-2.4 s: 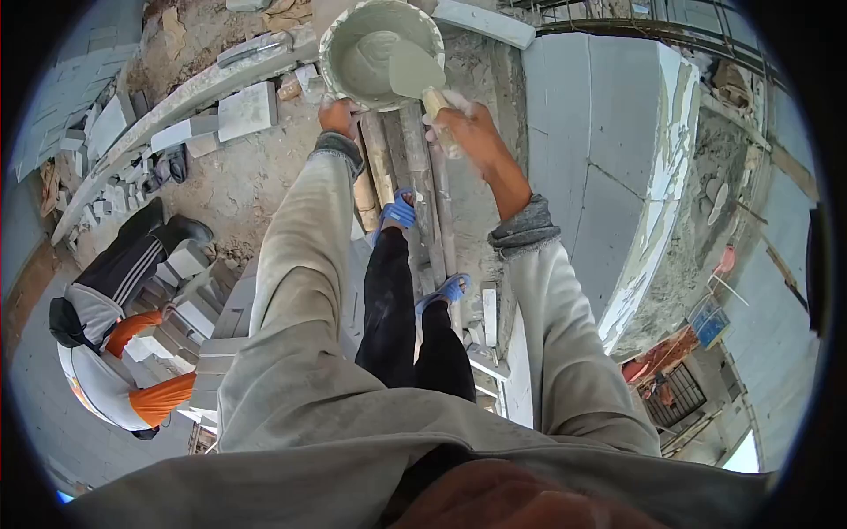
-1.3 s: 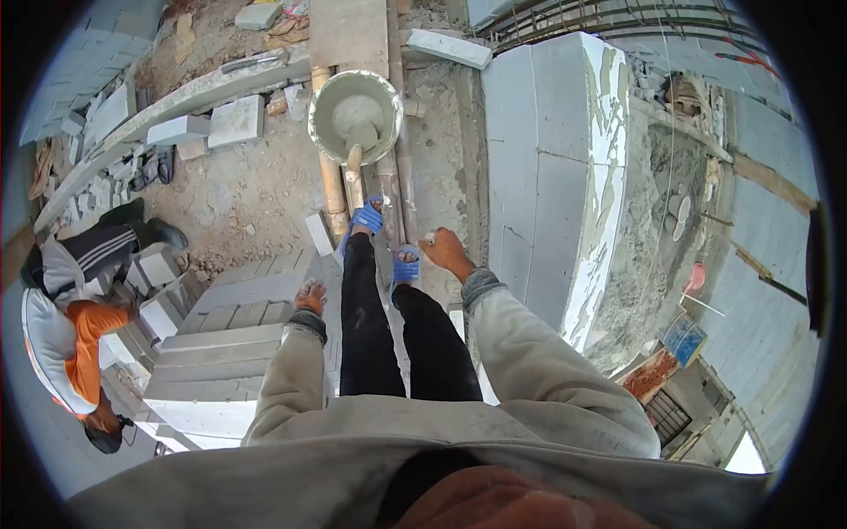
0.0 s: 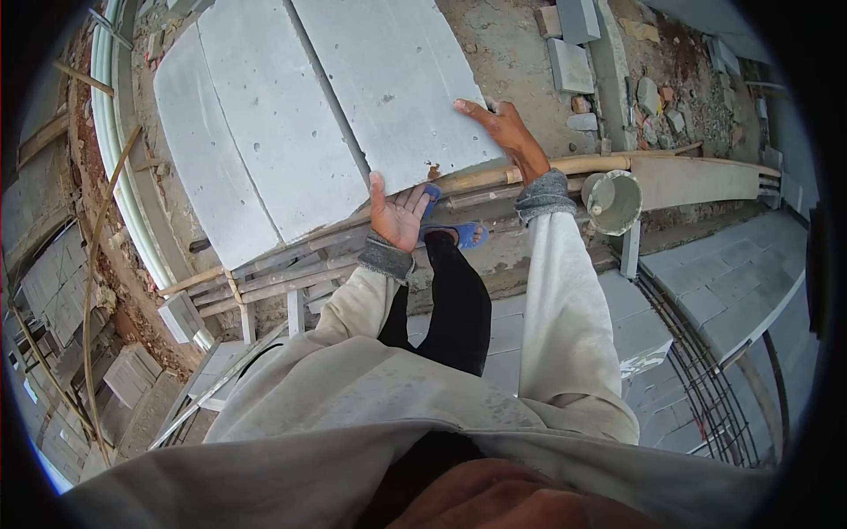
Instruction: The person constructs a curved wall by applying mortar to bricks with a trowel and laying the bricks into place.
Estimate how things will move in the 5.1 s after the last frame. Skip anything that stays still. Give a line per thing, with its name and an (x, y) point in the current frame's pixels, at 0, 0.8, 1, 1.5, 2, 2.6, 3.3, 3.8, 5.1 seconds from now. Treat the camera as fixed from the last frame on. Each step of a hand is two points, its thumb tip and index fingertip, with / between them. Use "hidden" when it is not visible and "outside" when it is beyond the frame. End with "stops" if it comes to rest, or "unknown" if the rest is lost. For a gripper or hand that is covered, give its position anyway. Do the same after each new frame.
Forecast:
white aerated concrete block: (386, 82) (508, 217) (559, 316) (651, 407) (593, 470) (572, 500) (631, 458) (635, 405) (639, 381)
left hand: (372, 177)/(401, 175) (419, 185)/(475, 168) (526, 253)/(560, 272) (626, 378)/(613, 394) (615, 440)/(579, 448) (600, 471)/(557, 487) (671, 340)/(653, 321) (641, 380)/(620, 361) (642, 361)/(620, 360)
right hand: (459, 111)/(466, 113) (536, 403)/(593, 355) (522, 467)/(575, 443) (573, 485)/(594, 484) (545, 512)/(553, 514) outside (613, 480)/(613, 486) (627, 438)/(627, 444) (626, 409)/(627, 419)

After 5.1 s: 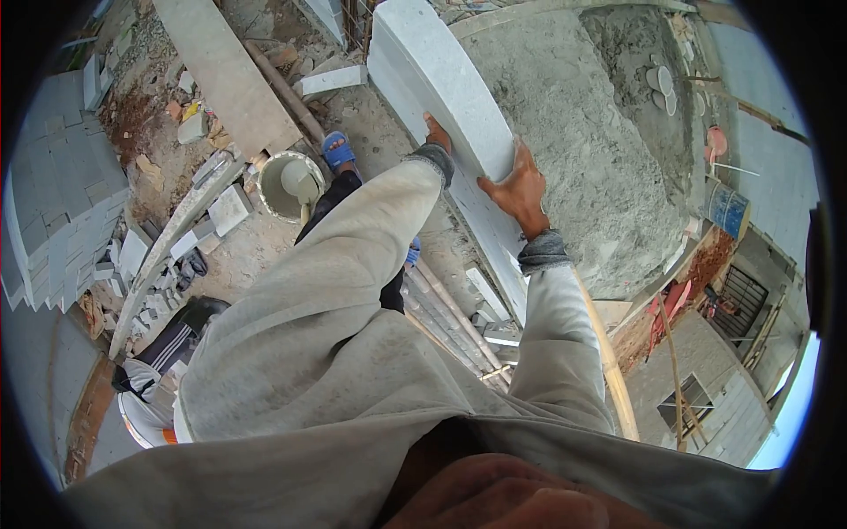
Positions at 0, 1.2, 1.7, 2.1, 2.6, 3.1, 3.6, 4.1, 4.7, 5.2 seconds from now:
white aerated concrete block: (453, 106) (446, 99) (452, 109) (463, 123) (463, 122) (461, 112) stops
left hand: (422, 107)/(444, 121) (422, 109)/(445, 116) (422, 107)/(440, 114) (420, 107)/(439, 110) (423, 106)/(443, 106) (411, 108)/(409, 120) (439, 106)/(411, 100) (347, 52)/(346, 54) unknown
right hand: (485, 180)/(519, 137) (481, 174)/(517, 131) (480, 178)/(516, 134) (480, 174)/(517, 130) (479, 174)/(515, 130) (583, 141)/(619, 141) (547, 146)/(572, 132) (529, 166)/(556, 147) unknown

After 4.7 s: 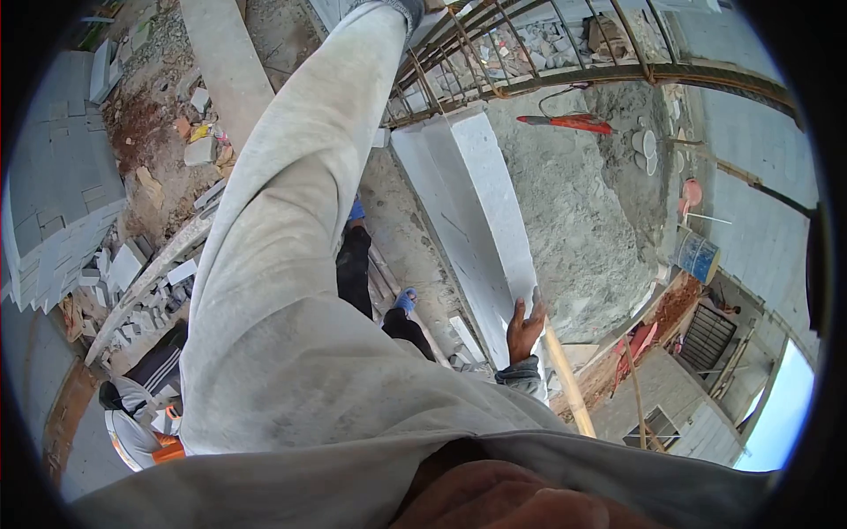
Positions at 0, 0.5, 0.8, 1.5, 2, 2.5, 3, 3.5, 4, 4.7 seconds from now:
hatchet with wooden handle: hidden hidden (372, 291) (550, 358) (547, 352) (528, 307) (533, 302) (517, 224) (513, 320) (512, 388)

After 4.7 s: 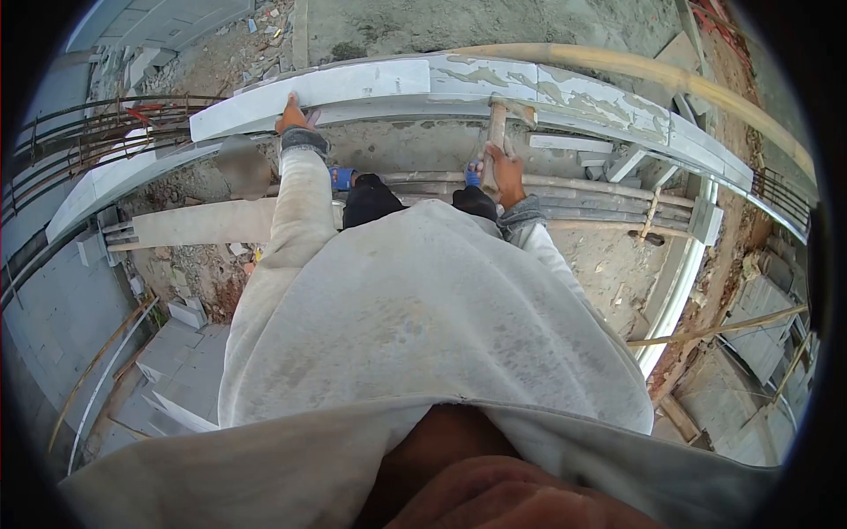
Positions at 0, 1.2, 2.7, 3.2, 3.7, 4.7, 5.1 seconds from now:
hatchet with wooden handle: (499, 132) (450, 117) (274, 104) (280, 100) (272, 99) (256, 97) (275, 103)
left hand: (294, 93)/(285, 112) (292, 92)/(288, 111) (345, 256)/(344, 262) (330, 233)/(325, 237) (229, 151)/(220, 118) (568, 266)/(563, 228) (266, 171)/(258, 162)
right hand: (491, 144)/(490, 142) (443, 134)/(444, 130) (317, 123)/(322, 97) (322, 119)/(329, 97) (317, 119)/(324, 94) (317, 117)/(325, 96) (316, 124)/(322, 108)

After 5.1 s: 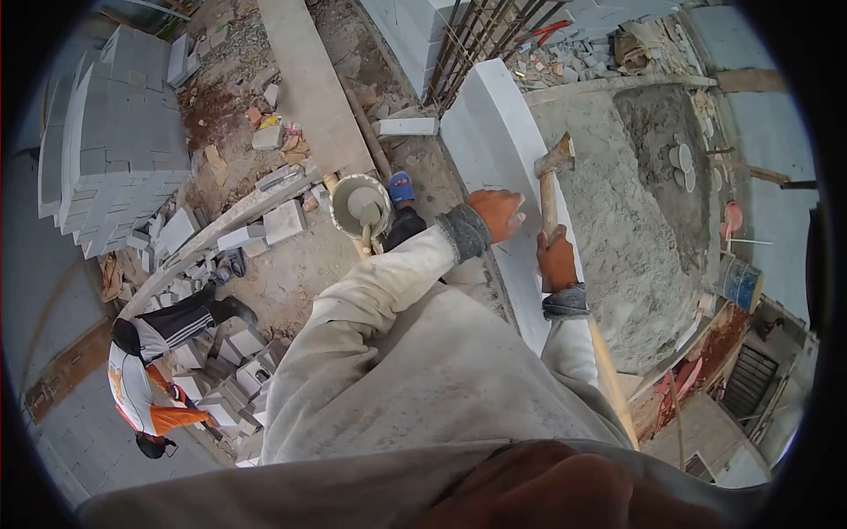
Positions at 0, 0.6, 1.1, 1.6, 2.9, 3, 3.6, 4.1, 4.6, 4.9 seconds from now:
white aerated concrete block: hidden hidden hidden hidden (320, 407) (320, 407) (320, 407) (323, 405) (358, 380) (371, 376)
hatchet with wooden handle: (551, 188) (552, 184) (549, 183) (547, 249) (356, 392) (354, 398) (355, 391) (353, 393) (404, 352) (421, 348)
left hand: (518, 222)/(516, 202) (351, 207)/(343, 207) (393, 170)/(386, 169) (344, 268)/(341, 265) (396, 419)/(400, 415) (398, 426)/(404, 420) (325, 432)/(324, 427) (301, 408)/(294, 418) (339, 391)/(331, 365) (338, 397)/(338, 368)
right hand: (541, 236)/(553, 236) (542, 225)/(557, 231) (537, 225)/(552, 231) (535, 299)/(546, 293) (356, 402)/(356, 394) (351, 407)/(350, 399) (341, 395)/(345, 385) (343, 395)/(343, 385) (397, 356)/(394, 342) (416, 362)/(411, 342)

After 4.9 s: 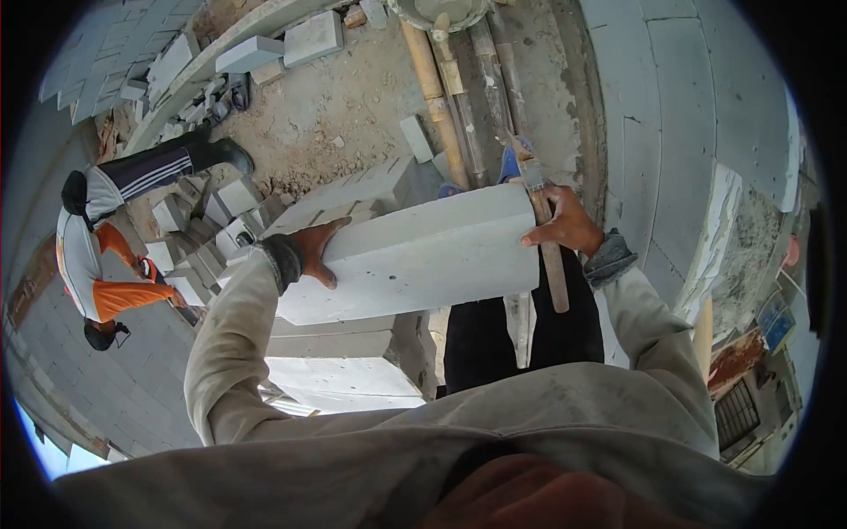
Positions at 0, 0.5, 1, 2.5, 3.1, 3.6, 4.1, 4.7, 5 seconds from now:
white aerated concrete block: (404, 254) (412, 267) (672, 326) hidden hidden hidden hidden (767, 85) hidden
hatchet with wooden handle: (540, 212) (594, 223) (763, 362) hidden hidden hidden hidden hidden (804, 230)
left hand: (328, 285)/(342, 227) (348, 331)/(326, 281) (500, 415)/(634, 305) unknown
right hand: (525, 241)/(517, 195) (591, 279)/(596, 225) (728, 419)/(749, 377) unknown

